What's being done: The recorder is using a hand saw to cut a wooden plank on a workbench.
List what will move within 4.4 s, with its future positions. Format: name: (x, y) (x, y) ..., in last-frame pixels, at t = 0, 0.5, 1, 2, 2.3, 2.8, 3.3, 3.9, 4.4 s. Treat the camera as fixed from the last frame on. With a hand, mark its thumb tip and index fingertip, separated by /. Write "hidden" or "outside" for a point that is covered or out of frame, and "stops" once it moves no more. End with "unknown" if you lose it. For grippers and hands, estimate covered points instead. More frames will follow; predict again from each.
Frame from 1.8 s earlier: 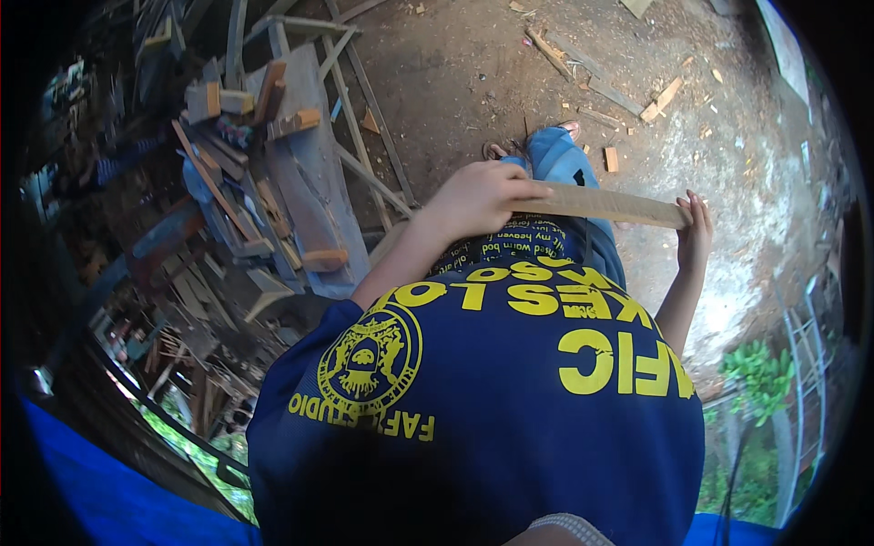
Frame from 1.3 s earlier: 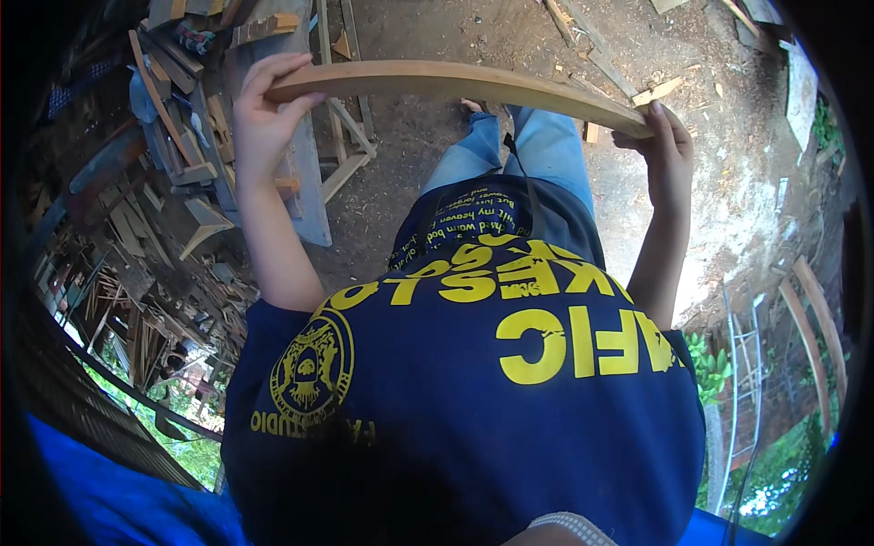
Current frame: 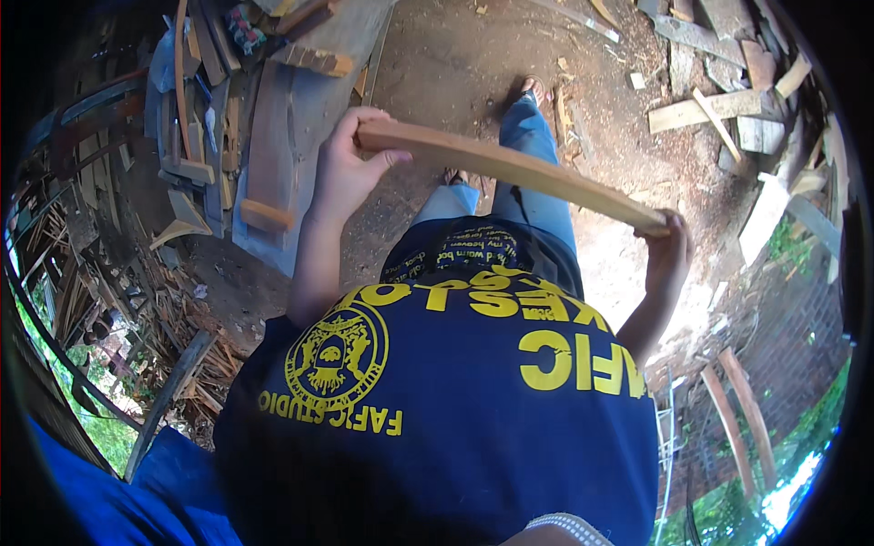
curved wooden plank: (519, 169) (594, 74) (614, 50) (579, 41) (588, 65) (560, 66) outside (669, 61) (616, 9)
left hand: (404, 152)/(382, 118) (512, 76)/(484, 59) (539, 44)/(516, 27) (515, 65)/(491, 59) (520, 106)/(503, 102) (467, 127)/(435, 114) (421, 84)/(374, 72) (443, 123)/(418, 106) (467, 77)/(451, 72)
right hand: (677, 216)/(659, 207) (698, 81)/(685, 80) (706, 59)/(694, 56) (665, 14)/(651, 12) (650, 25)/(640, 28) (620, 20)/(618, 31) (660, 25)/(655, 29) (658, 84)/(655, 83) (641, 44)/(635, 49)

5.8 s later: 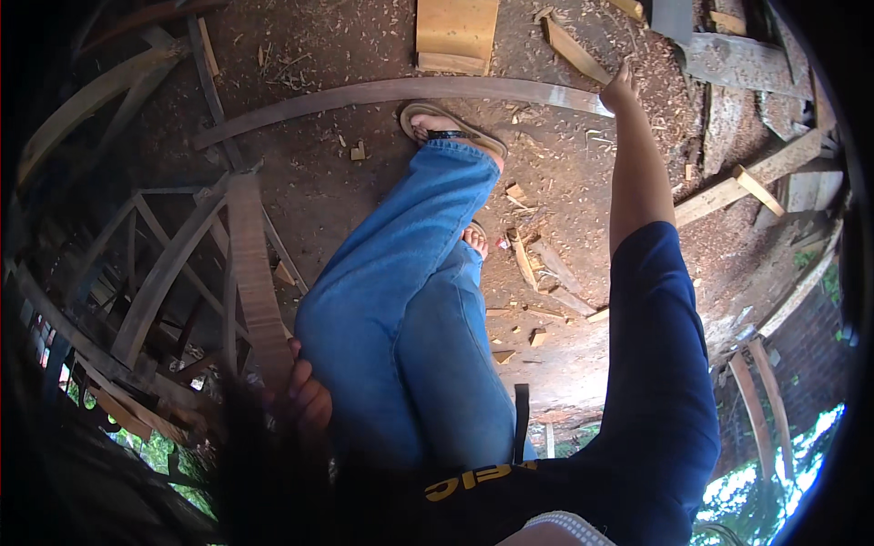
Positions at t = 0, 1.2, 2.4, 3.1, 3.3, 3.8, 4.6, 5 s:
curved wooden plank: (259, 293) (279, 342) (321, 355) (312, 511) (287, 534) (277, 490) (260, 480) (278, 491)
small wedge-shaped wood offcut: (576, 52) (473, 138) (569, 101) (569, 115) stops
left hand: (266, 392)/(293, 339) (286, 404)/(307, 360) (321, 383)/(342, 350) (328, 529)/(322, 503) outside/(294, 523) (293, 506)/(291, 491) (284, 499)/(283, 488) (281, 493)/(268, 487)
right hand: (610, 89)/(628, 65) (462, 162)/(459, 186) (527, 290)/(533, 287) (599, 353)/(619, 335) (491, 324)/(510, 307) (185, 408)/(178, 394) (207, 415)/(205, 409) (264, 486)/(258, 475)

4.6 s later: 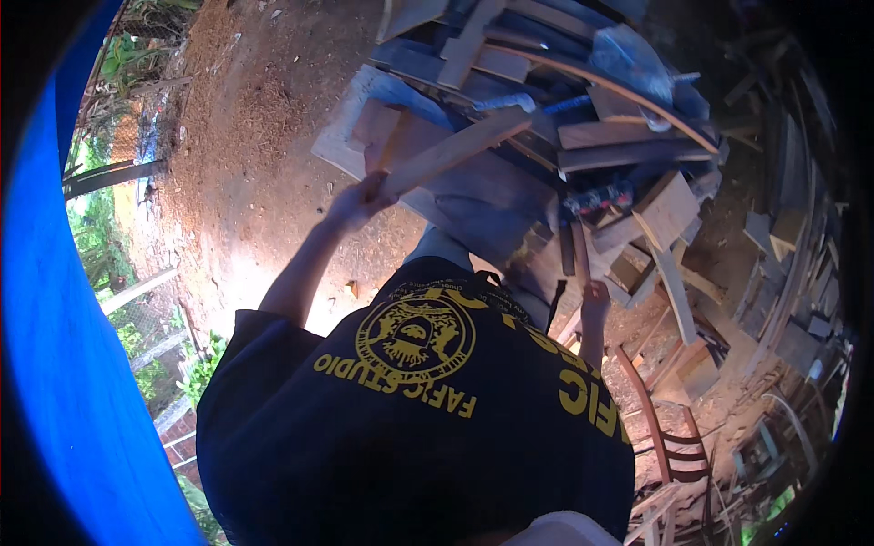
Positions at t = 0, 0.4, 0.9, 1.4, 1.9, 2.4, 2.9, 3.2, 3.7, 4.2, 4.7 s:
curved wooden plank: (430, 162) (352, 133) (351, 128) (469, 175) (445, 188) (436, 183) (436, 179) (445, 171) (436, 174) (450, 175) (432, 169)
blue and red patterned cloth: (601, 199) (601, 199) (601, 199) (601, 199) (601, 199) (601, 201) (681, 181) (614, 165) (459, 167) (408, 159) (422, 163)
left hand: (389, 200)/(386, 177) (338, 131)/(376, 127) (353, 168)/(366, 150) (375, 186)/(405, 188) (401, 149)/(424, 181) (365, 179)/(363, 136) (375, 184)/(367, 133) (395, 176)/(394, 125) (397, 189)/(392, 142) (391, 180)/(380, 136) (384, 171)/(372, 129)
right hand: (584, 282)/(586, 280) (432, 181)/(443, 169) (402, 180)/(404, 174) (536, 344)/(520, 353) (492, 346)/(497, 355) (599, 204)/(605, 190) (666, 197)/(683, 191) (591, 185)/(616, 175) (443, 196)/(442, 170) (406, 190)/(397, 162) (412, 193)/(417, 170)

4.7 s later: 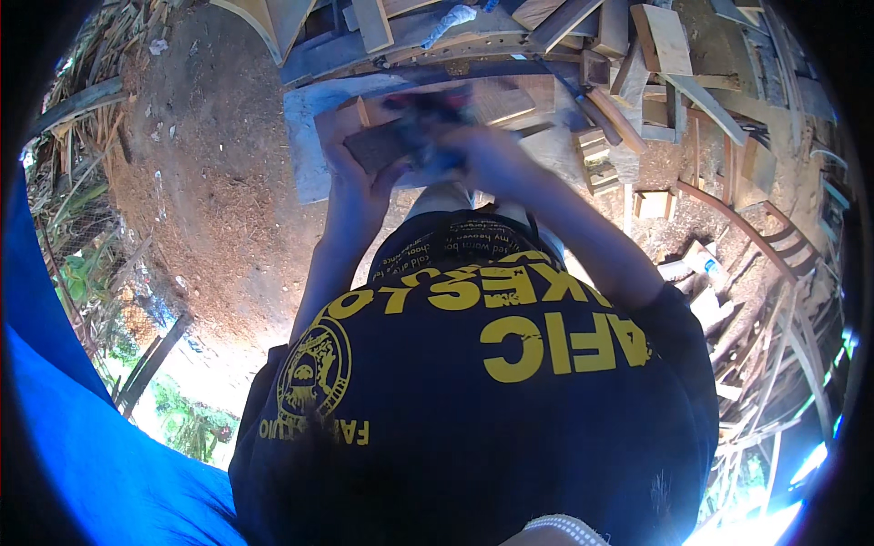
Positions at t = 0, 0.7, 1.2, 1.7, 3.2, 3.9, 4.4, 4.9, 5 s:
curved wooden plank: (444, 126) (463, 121) (425, 134) (427, 130) (465, 124) (435, 109) (427, 114) (415, 117) (417, 116)
blue and red patterned cloth: (430, 126) (398, 156) (461, 114) (506, 97) (526, 94) (430, 110) (428, 119) (563, 28) outside
left hand: (396, 162)/(351, 130) (386, 164)/(352, 134) (382, 175)/(344, 149) (384, 172)/(346, 146) (422, 150)/(391, 122) (304, 124)/(335, 107) (324, 122)/(339, 114) (312, 127)/(321, 130) (317, 120)/(329, 126)
right hand: (442, 163)/(428, 137) (401, 211)/(395, 148) (449, 150)/(441, 119) (479, 126)/(472, 99) (519, 113)/(519, 103) (420, 139)/(413, 90) (436, 134)/(428, 108) (590, 32)/(586, 9) outside

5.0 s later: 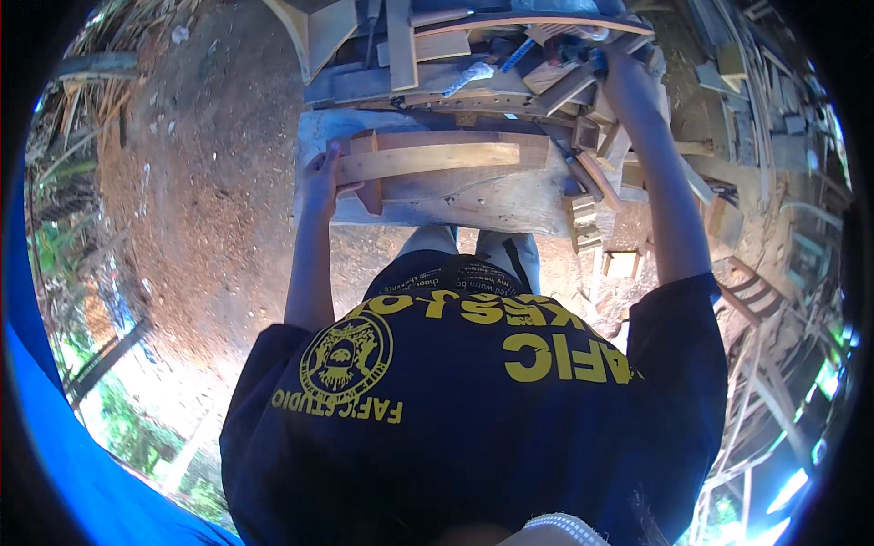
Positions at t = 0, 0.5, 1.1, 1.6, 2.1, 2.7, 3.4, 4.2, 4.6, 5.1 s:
hand saw with white-wrapped handle: (456, 86) (456, 86) (463, 87) (494, 117) (478, 197) (468, 201) (463, 183) (464, 167) (465, 161) (465, 184)
left hand: (335, 146)/(342, 154) (364, 161)/(347, 162) (341, 188)/(326, 174) (413, 158)/(402, 159) (408, 151)/(394, 164) (429, 144)/(412, 164) (427, 149)/(414, 156) (434, 152)/(421, 161) stops
right hand: (605, 68)/(597, 46) (589, 68)/(582, 46) (471, 75)/(478, 80) (498, 157)/(499, 160) (476, 235)/(482, 230) (461, 244)/(470, 242) (464, 227)/(470, 226) (463, 212)/(469, 207) (470, 208)/(474, 205) (468, 228)/(474, 222)

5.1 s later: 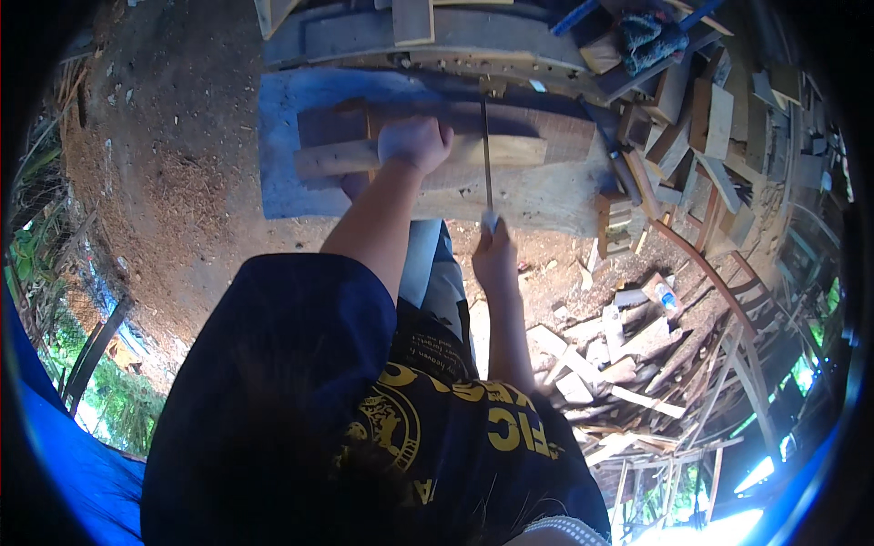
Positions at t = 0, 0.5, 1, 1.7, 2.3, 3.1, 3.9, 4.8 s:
hand saw with white-wrapped handle: (488, 180) (484, 198) (483, 192) (473, 173) (473, 191) (475, 200) (481, 191) (489, 206)
right hand: (484, 231)/(490, 220) (485, 237)/(489, 228) (480, 233)/(486, 222) (477, 226)/(481, 217) (474, 241)/(479, 232) (473, 242)/(476, 233) (477, 236)/(484, 223) (484, 243)/(488, 232)

